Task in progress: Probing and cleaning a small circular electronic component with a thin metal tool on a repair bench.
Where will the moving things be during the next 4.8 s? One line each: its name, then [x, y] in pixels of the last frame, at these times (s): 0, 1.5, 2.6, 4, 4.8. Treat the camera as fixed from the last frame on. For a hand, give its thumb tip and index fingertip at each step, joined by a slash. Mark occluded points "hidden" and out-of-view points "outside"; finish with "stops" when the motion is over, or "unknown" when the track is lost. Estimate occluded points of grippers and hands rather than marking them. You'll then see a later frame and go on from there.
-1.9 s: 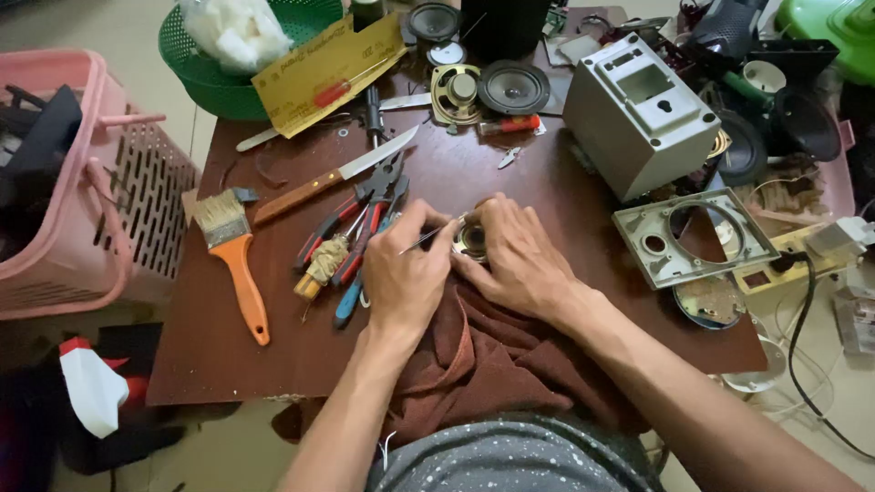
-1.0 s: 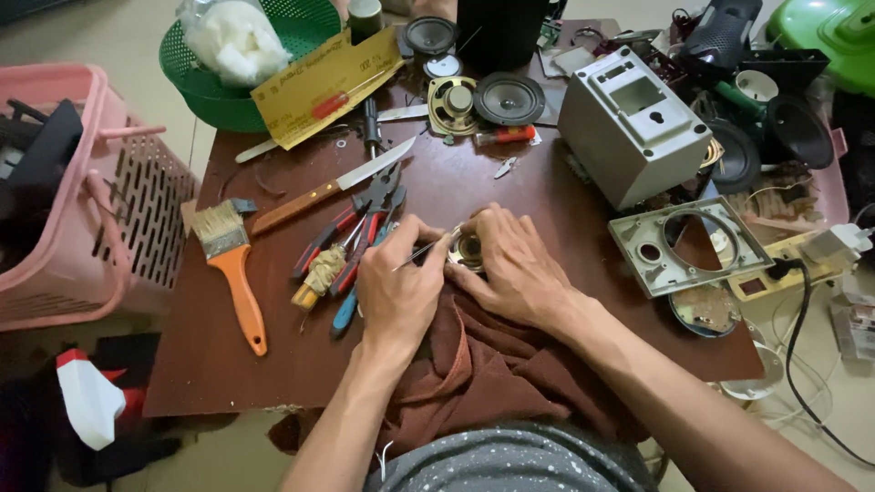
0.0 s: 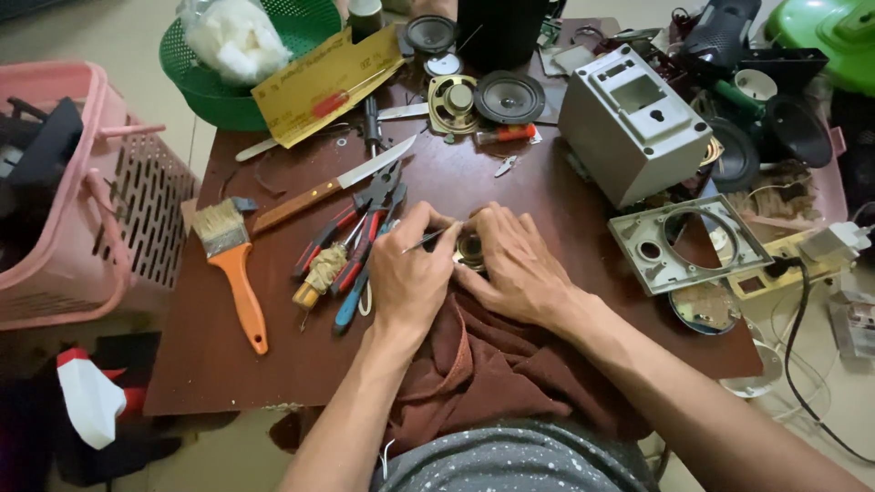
thin metal tweezers: [429, 239] [424, 262] [434, 258] [425, 264] [430, 258]
left hand: [456, 229]/[451, 230] [447, 248]/[439, 253] [452, 249]/[445, 253] [462, 251]/[447, 252] [454, 246]/[449, 248]
right hand: [459, 276]/[472, 238] [457, 278]/[470, 239] [454, 259]/[471, 226] [462, 256]/[472, 209] [457, 252]/[474, 212]

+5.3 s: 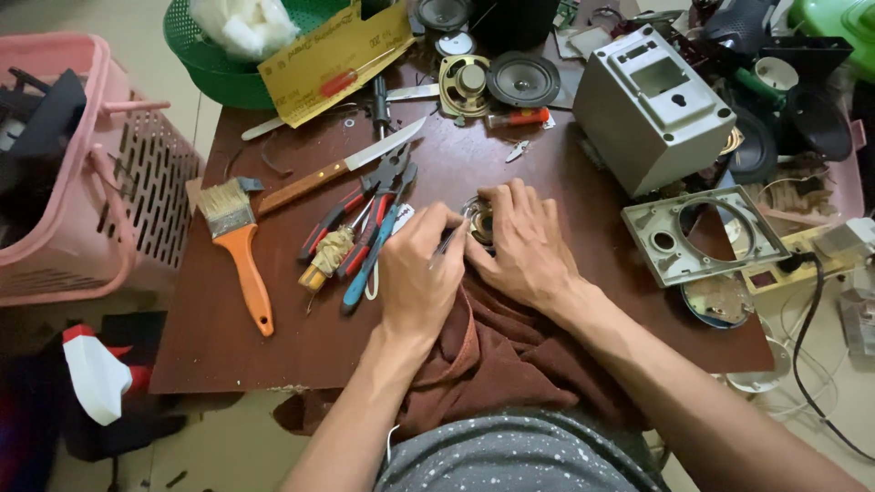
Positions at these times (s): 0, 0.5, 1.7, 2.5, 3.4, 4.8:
thin metal tweezers: [447, 241] [447, 242] [437, 247] [405, 232] [404, 235] [410, 231]
left hand: [465, 227]/[464, 232] [464, 227]/[461, 232] [459, 230]/[454, 236] [448, 222]/[440, 220] [443, 218]/[429, 214] [449, 222]/[441, 219]
right hand: [466, 242]/[483, 199] [466, 244]/[483, 199] [463, 244]/[481, 198] [465, 234]/[473, 193] [466, 209]/[470, 203] [462, 222]/[459, 208]

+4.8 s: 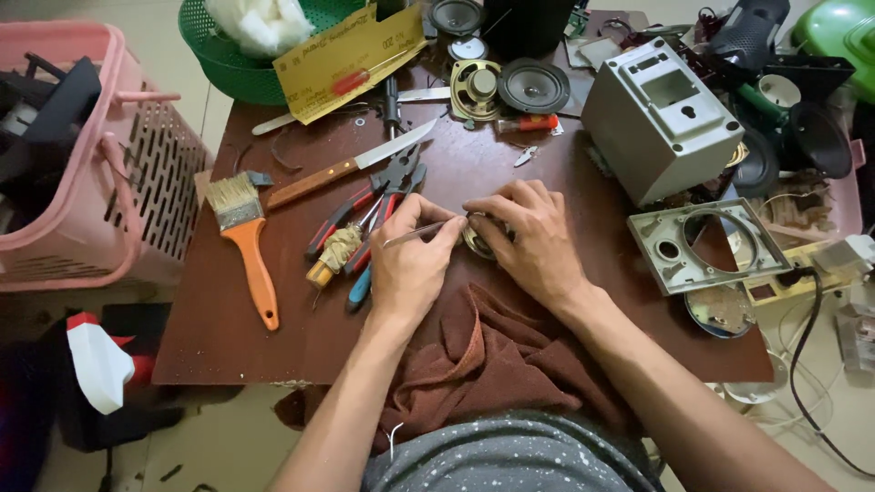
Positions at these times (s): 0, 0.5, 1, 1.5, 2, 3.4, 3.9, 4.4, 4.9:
thin metal tweezers: [421, 231] [416, 225] [414, 233] [420, 236] [425, 234] [433, 239] [444, 241] [445, 239] [448, 233]
right hand: [472, 224]/[470, 211] [473, 222]/[470, 212] [472, 213]/[474, 206] [476, 204]/[481, 199] [502, 185]/[501, 189] [476, 252]/[479, 194] [470, 242]/[497, 204] stops

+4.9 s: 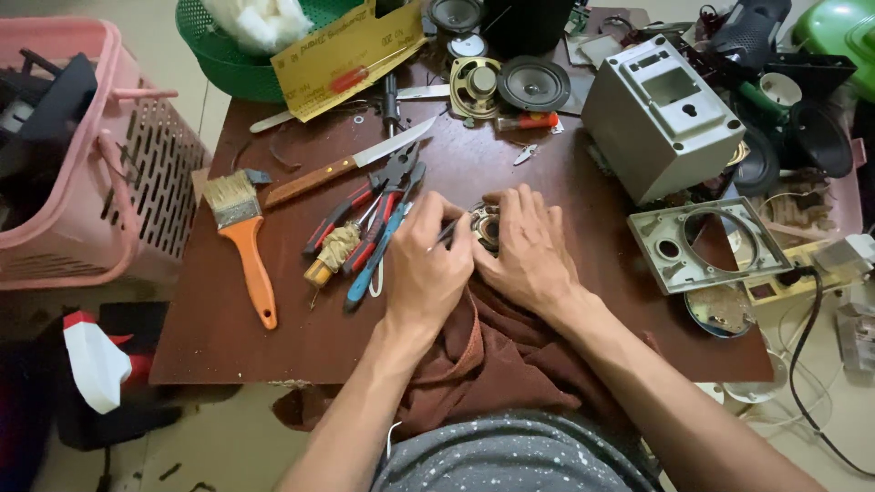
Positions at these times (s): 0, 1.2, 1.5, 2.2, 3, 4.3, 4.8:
thin metal tweezers: [447, 231] [442, 232] [439, 228] [435, 224] [437, 220] [417, 216] [423, 217]
left hand: [464, 221]/[461, 224] [459, 221]/[454, 223] [458, 218]/[453, 221] [455, 215]/[451, 217] [459, 214]/[453, 216] [444, 214]/[442, 215] [450, 217]/[446, 218]
right hand: [472, 244]/[492, 206] [472, 244]/[490, 205] [469, 244]/[489, 206] [467, 243]/[489, 205] [465, 243]/[491, 205] [473, 216]/[472, 202] [472, 211]/[478, 202]

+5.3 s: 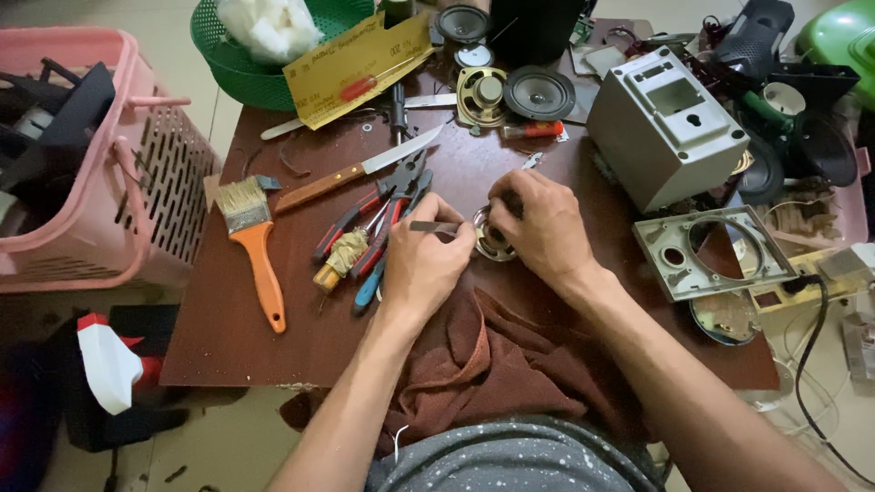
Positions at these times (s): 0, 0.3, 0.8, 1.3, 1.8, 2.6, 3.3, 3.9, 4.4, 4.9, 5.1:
thin metal tweezers: [440, 227] [444, 233] [450, 230] [449, 234] [439, 236] [452, 241] [466, 218] [460, 212] [450, 217] [444, 211] [443, 220]
left hand: [466, 225]/[459, 225] [472, 233]/[466, 234] [474, 230]/[467, 230] [478, 233]/[469, 234] [466, 218]/[458, 219] [475, 224]/[466, 228] [484, 215]/[477, 216] [480, 206]/[475, 208] [475, 212]/[470, 212] [482, 209]/[475, 209] [478, 217]/[473, 218]
right hand: [495, 201]/[495, 195] [504, 198]/[502, 191] [524, 194]/[517, 194] [558, 187]/[563, 177] [480, 231]/[534, 184] [479, 245]/[502, 200] [481, 243]/[506, 205] [481, 244]/[505, 207] stops

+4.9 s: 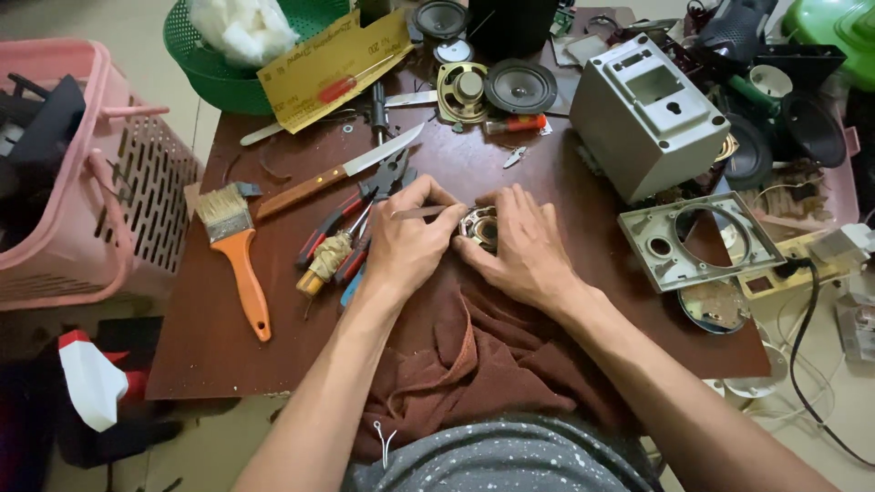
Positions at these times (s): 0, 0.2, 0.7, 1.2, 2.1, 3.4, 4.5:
thin metal tweezers: [425, 212] [424, 221] [427, 226] [452, 238] [426, 237] [421, 227] [407, 210]
left hand: [463, 208]/[457, 208] [459, 216]/[455, 217] [456, 215]/[453, 216] [466, 227]/[463, 230] [455, 224]/[447, 226] [452, 215]/[445, 216] [454, 213]/[447, 210]

